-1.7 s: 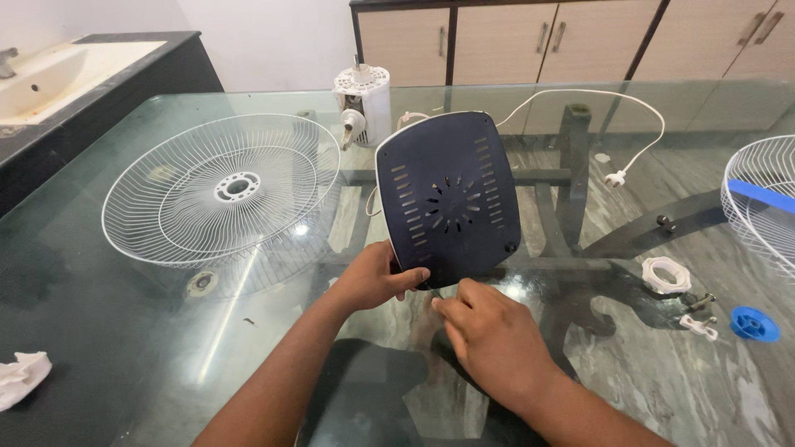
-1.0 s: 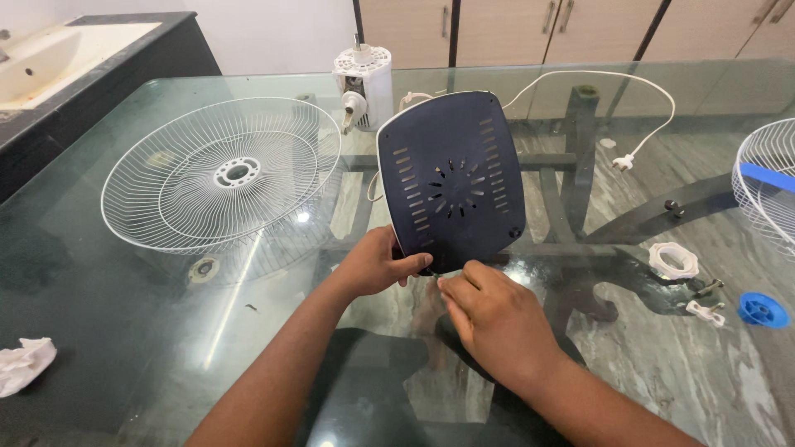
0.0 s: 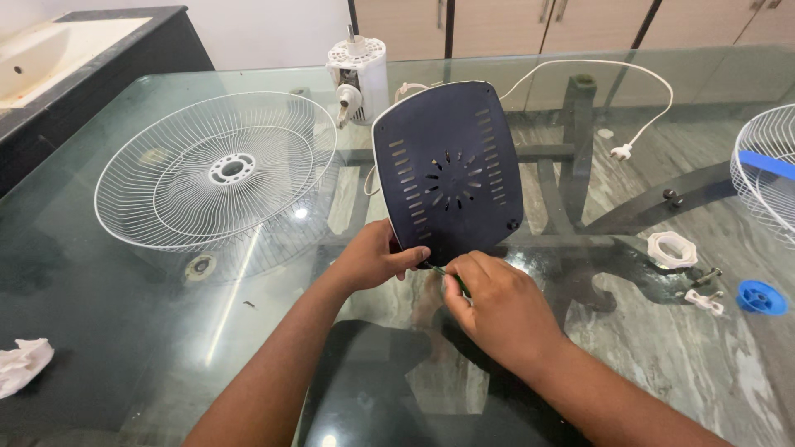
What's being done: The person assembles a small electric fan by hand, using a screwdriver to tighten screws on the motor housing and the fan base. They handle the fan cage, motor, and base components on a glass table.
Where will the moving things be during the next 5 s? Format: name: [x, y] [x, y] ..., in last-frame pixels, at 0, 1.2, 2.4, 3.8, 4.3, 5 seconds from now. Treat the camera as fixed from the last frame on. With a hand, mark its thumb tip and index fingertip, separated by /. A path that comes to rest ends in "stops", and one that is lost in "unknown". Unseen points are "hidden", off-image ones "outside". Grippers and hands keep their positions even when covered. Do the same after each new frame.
green-handled screwdriver: [452, 279] [452, 282] [453, 280] [453, 232] [452, 236] [492, 246]
left hand: [426, 253]/[416, 249] [424, 253]/[415, 249] [425, 253]/[416, 251] [421, 238]/[421, 247] [425, 240]/[425, 250] [436, 259]/[426, 247]
right hand: [447, 282]/[455, 275] [437, 286]/[450, 272] [437, 289]/[449, 266] [428, 276]/[441, 258] [437, 278]/[437, 260] [464, 245]/[462, 242]

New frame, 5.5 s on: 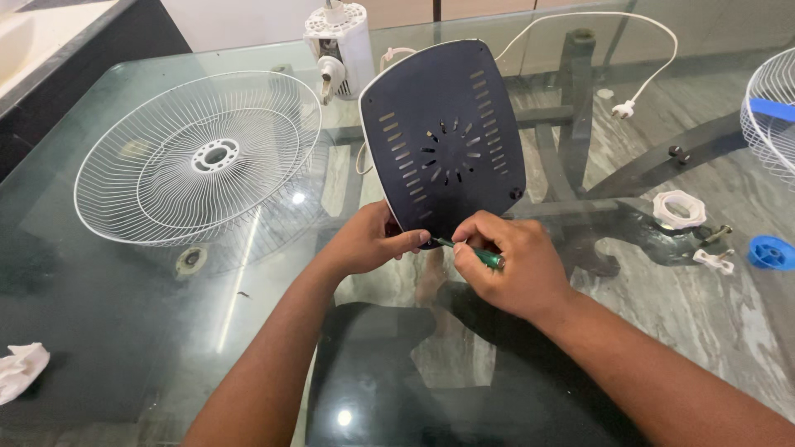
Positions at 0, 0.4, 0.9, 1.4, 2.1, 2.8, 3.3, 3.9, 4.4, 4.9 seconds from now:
green-handled screwdriver: [472, 252] [471, 256] [470, 258] [470, 259] [470, 259] [466, 276] [461, 265] [458, 265] [462, 263] [470, 267]
left hand: [427, 237]/[416, 231] [426, 236]/[414, 233] [426, 236]/[414, 231] [427, 236]/[417, 231] [426, 238]/[413, 234] [421, 234]/[413, 225] [422, 234]/[413, 225] [421, 233]/[413, 225] [422, 233]/[414, 229] [407, 232]/[395, 229]
right hand: [459, 248]/[459, 242] [459, 251]/[459, 249] [460, 263]/[460, 248] [460, 267]/[460, 251] [459, 263]/[461, 250] [457, 279]/[445, 274] [446, 266]/[466, 259] [433, 272]/[435, 236] [446, 267]/[459, 256] [448, 272]/[453, 260]

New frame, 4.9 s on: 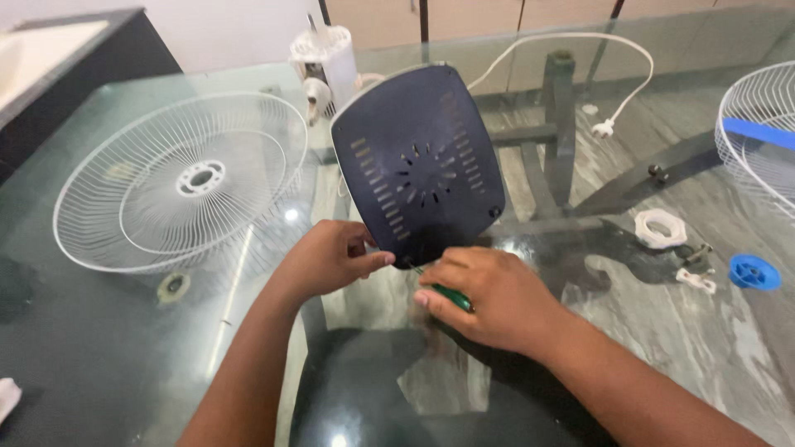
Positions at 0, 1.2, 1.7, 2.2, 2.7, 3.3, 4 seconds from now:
fan body with dark blue base: [425, 171] [405, 168] [406, 167] [405, 166] [404, 166] [404, 166] [411, 167]
green-handled screwdriver: [447, 293] [433, 288] [432, 281] [431, 284] [431, 285] [428, 280] [455, 255]
left hand: [387, 257]/[376, 253] [390, 267]/[404, 256] [393, 269]/[401, 258] [392, 266]/[400, 255] [393, 268]/[401, 257] [392, 268]/[397, 259] [394, 253]/[400, 234]
right hand: [424, 299]/[430, 286] [421, 295]/[426, 275] [422, 287]/[425, 271] [413, 294]/[413, 278] [420, 290]/[420, 275] [416, 285]/[419, 266] [442, 255]/[438, 242]

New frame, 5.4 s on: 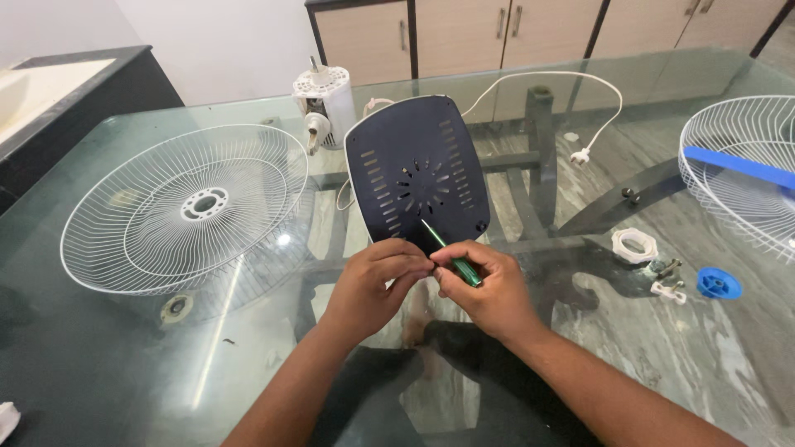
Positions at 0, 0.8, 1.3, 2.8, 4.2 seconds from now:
small black rubber foot with screw: [432, 268] [431, 269] [433, 271] [433, 269] [678, 181]
left hand: [425, 273]/[429, 263] [422, 273]/[421, 265] [424, 276]/[423, 267] [425, 274]/[427, 255] [412, 252]/[407, 237]
right hand: [439, 271]/[434, 261] [435, 277]/[431, 262] [431, 284]/[430, 267] [443, 268]/[445, 265] [683, 184]/[686, 180]

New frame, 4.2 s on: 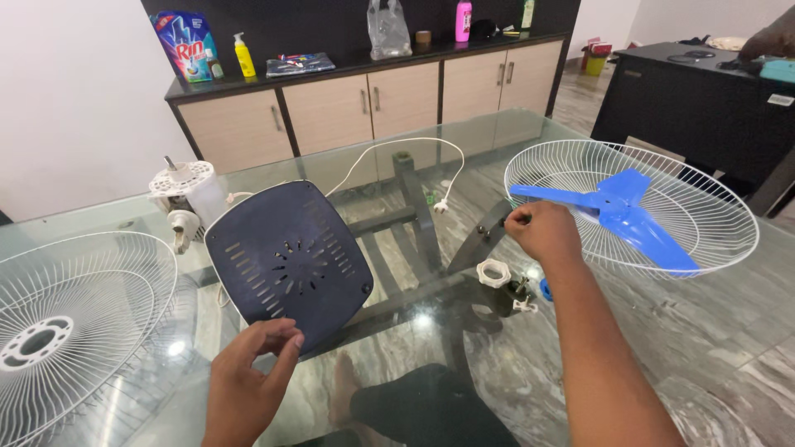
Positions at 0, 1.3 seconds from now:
small black rubber foot with screw: [506, 223] [496, 241]
right hand: [509, 226]/[511, 221] [502, 247]/[499, 242]

